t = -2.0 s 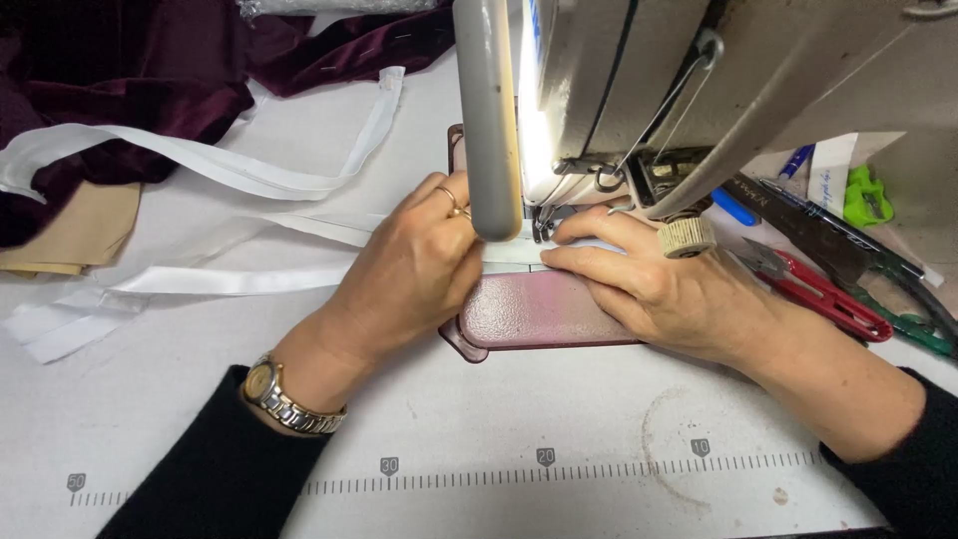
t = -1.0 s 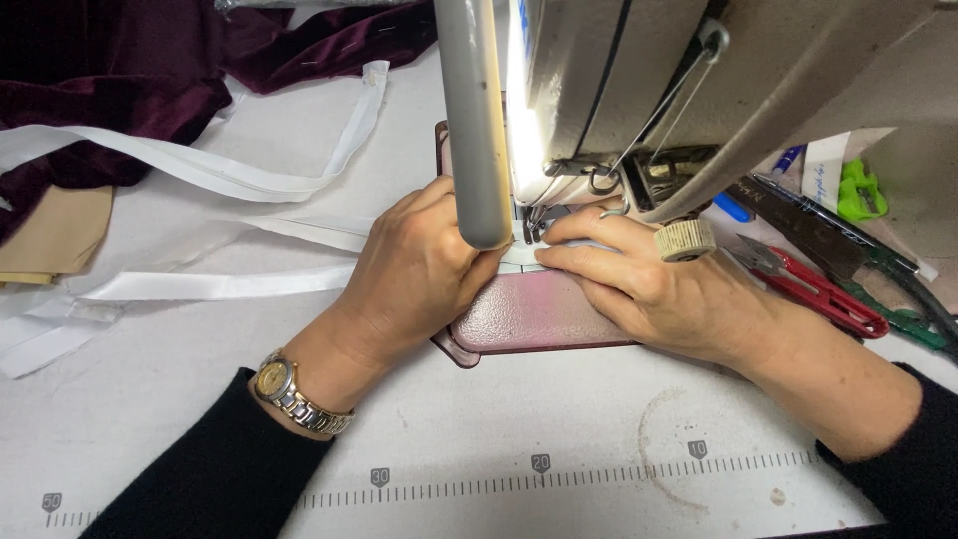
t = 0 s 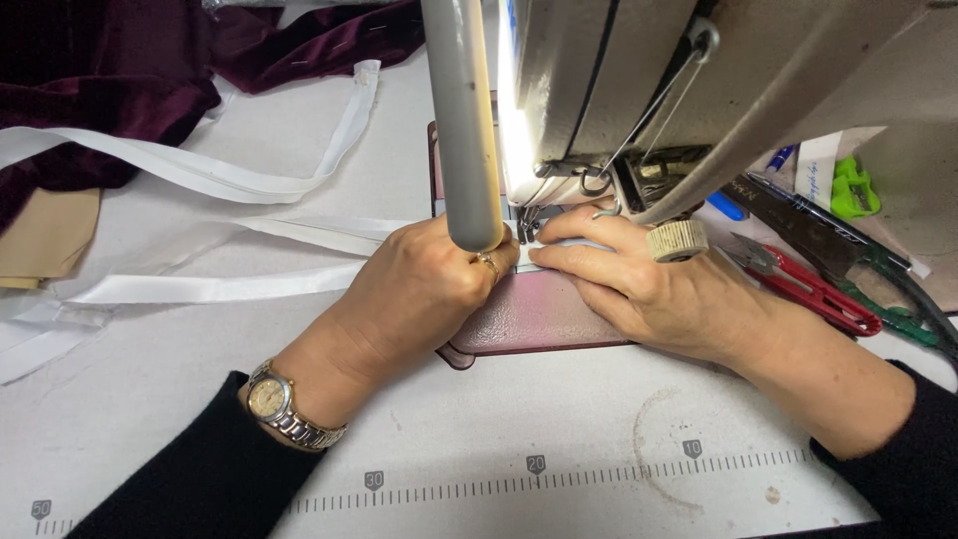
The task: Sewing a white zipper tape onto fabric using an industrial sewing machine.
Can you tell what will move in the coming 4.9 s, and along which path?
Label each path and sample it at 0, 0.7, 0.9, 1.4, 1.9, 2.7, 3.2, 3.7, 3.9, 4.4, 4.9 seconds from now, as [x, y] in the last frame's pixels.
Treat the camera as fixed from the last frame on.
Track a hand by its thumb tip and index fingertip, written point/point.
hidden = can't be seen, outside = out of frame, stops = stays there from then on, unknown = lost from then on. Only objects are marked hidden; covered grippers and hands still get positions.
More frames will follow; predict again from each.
white zipper tape with satin edging: [263, 284] [247, 287] [247, 285] [250, 284] [254, 282] [252, 280] [246, 277] [246, 324] [246, 313] [253, 306] [253, 298]
left hand: [494, 250]/[498, 257] [463, 243]/[428, 264] [484, 236]/[431, 255] [495, 244]/[448, 246] [500, 235]/[467, 233] [457, 242]/[447, 241] [467, 281]/[447, 243] [484, 289]/[458, 272] [486, 263]/[453, 256] [507, 247]/[470, 254] [495, 237]/[471, 252]

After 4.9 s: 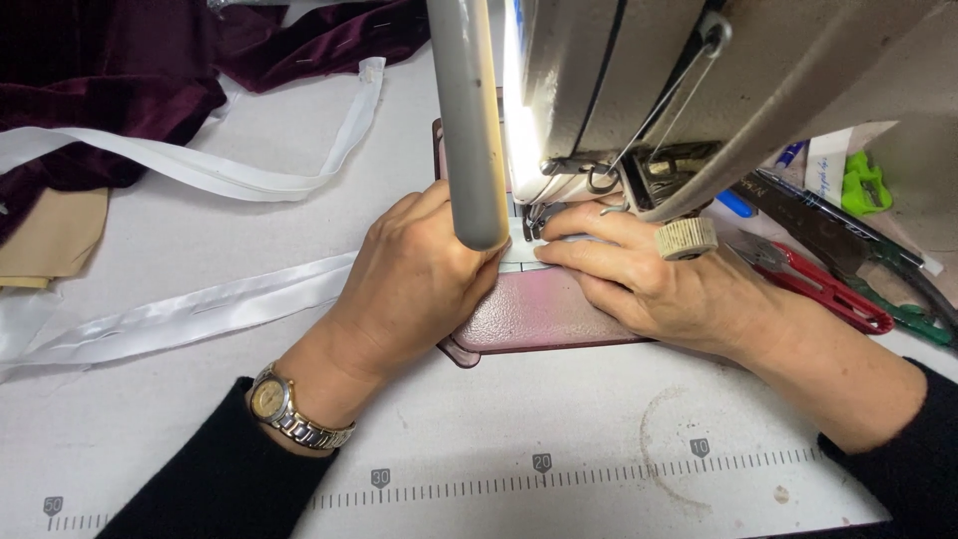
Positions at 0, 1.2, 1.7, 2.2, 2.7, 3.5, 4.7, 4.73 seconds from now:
white zipper tape with satin edging: [257, 298] [269, 277] [269, 277] [266, 276] [264, 275] [263, 275] stops
left hand: [499, 236]/[475, 251] [527, 252]/[503, 270] [526, 250]/[503, 265] [521, 251]/[514, 255] [522, 248]/[515, 254] [524, 246]/[514, 251] [497, 256]/[498, 264] [498, 256]/[498, 264]

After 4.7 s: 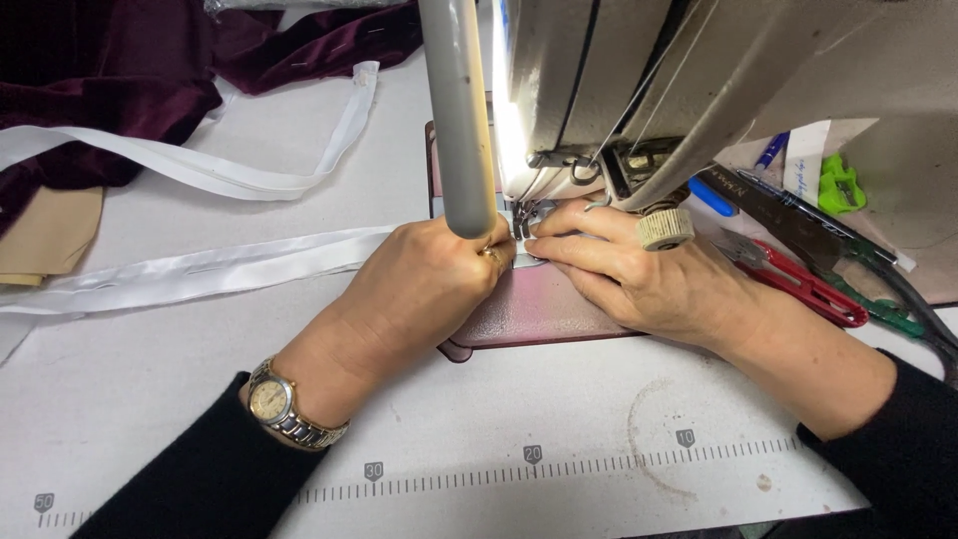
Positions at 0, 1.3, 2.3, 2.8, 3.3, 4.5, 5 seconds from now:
left hand: [489, 254]/[489, 261] [456, 241]/[460, 256] [494, 246]/[479, 259] [479, 246]/[478, 253] [490, 246]/[473, 259] [486, 247]/[484, 249] [486, 247]/[487, 245]

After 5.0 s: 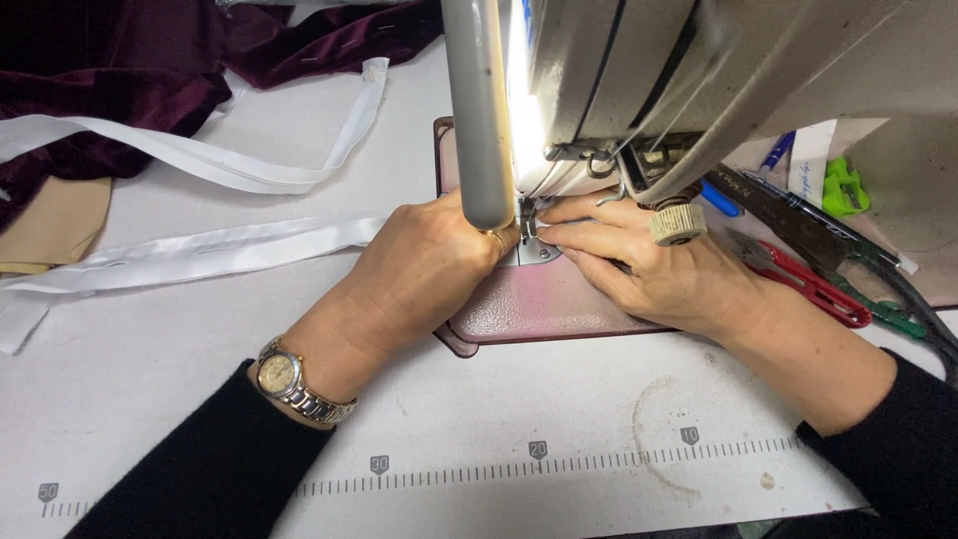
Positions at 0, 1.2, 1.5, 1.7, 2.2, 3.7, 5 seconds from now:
white zipper tape with satin edging: [263, 246] [297, 296] [387, 369] [482, 409] [526, 410] [532, 401] [551, 400]
left hand: [495, 244]/[495, 242] [360, 289]/[336, 256] [405, 379]/[382, 357] [505, 504]/[489, 483] [497, 339]/[495, 344] [498, 270]/[482, 273] [518, 285]/[497, 325]
right hand: [568, 246]/[540, 235] [588, 237]/[566, 226] [586, 234]/[558, 203] [587, 238]/[567, 212] [579, 273]/[565, 259] [567, 267]/[549, 253] [567, 381]/[555, 376]

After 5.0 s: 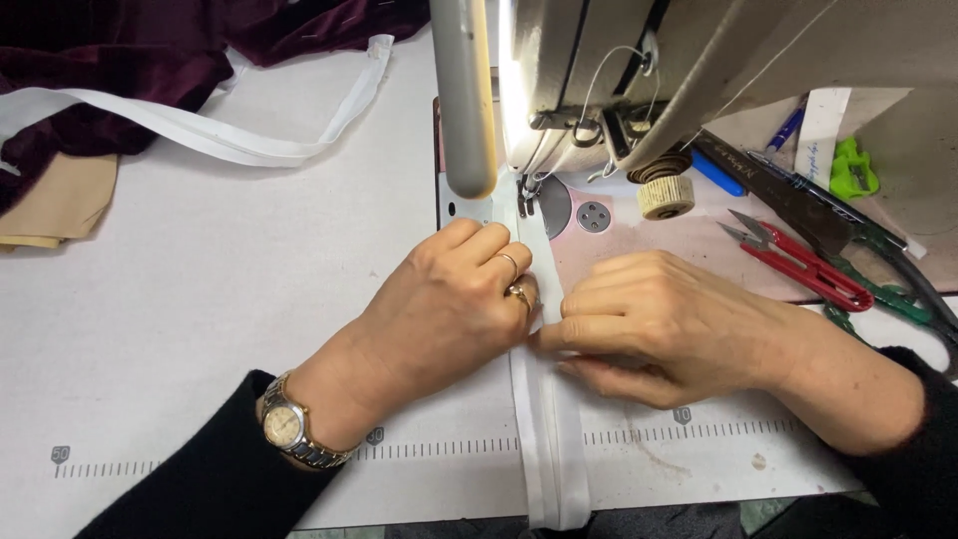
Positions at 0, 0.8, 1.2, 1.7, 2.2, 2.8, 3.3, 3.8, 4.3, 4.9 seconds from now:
white zipper tape with satin edging: [545, 382] [541, 388] [544, 384] [547, 383] [551, 373] [545, 376] [544, 371] [544, 369] [539, 370] [532, 367]
left hand: [516, 268]/[494, 307] [524, 273]/[516, 301] [539, 270]/[531, 299] [530, 274]/[521, 298] [515, 263]/[513, 293] [498, 255]/[486, 288] [498, 207]/[466, 230] [502, 212]/[462, 247] [477, 208]/[456, 237] [477, 226]/[464, 251]
right hand: [559, 362]/[549, 358] [552, 371]/[538, 366] [550, 370]/[535, 365] [554, 338]/[546, 342] [554, 339]/[556, 339] [556, 339]/[530, 333] [552, 340]/[522, 331] [550, 341]/[522, 334] [547, 331]/[520, 327] [548, 336]/[516, 324]

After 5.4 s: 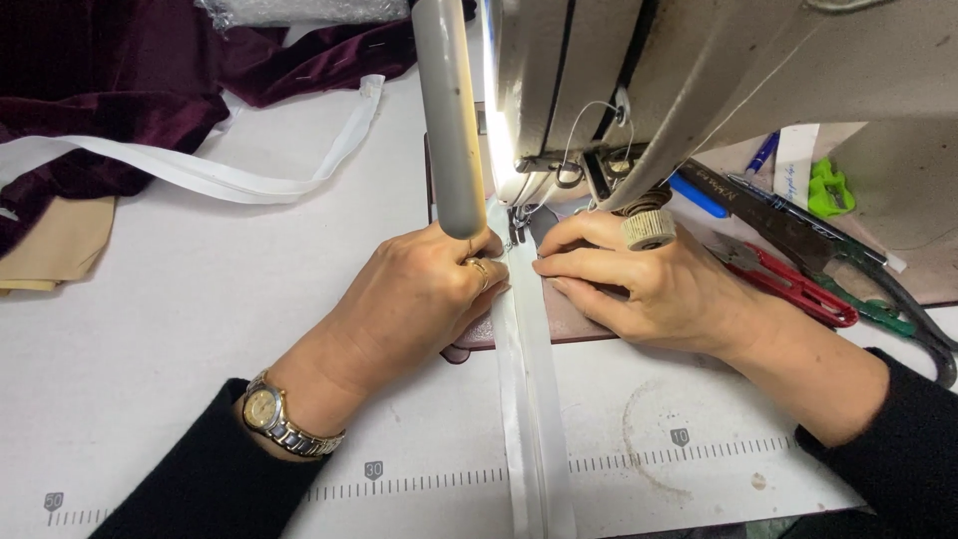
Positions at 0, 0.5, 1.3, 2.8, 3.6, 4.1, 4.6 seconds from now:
left hand: [497, 271]/[473, 287] [501, 272]/[473, 290] [517, 261]/[492, 289] [495, 265]/[506, 273] [499, 268]/[505, 266] [486, 252]/[495, 268] [468, 257]/[483, 275]
right hand: [557, 278]/[535, 266] [534, 296]/[532, 278] [540, 277]/[536, 278] [540, 288]/[525, 284] stops

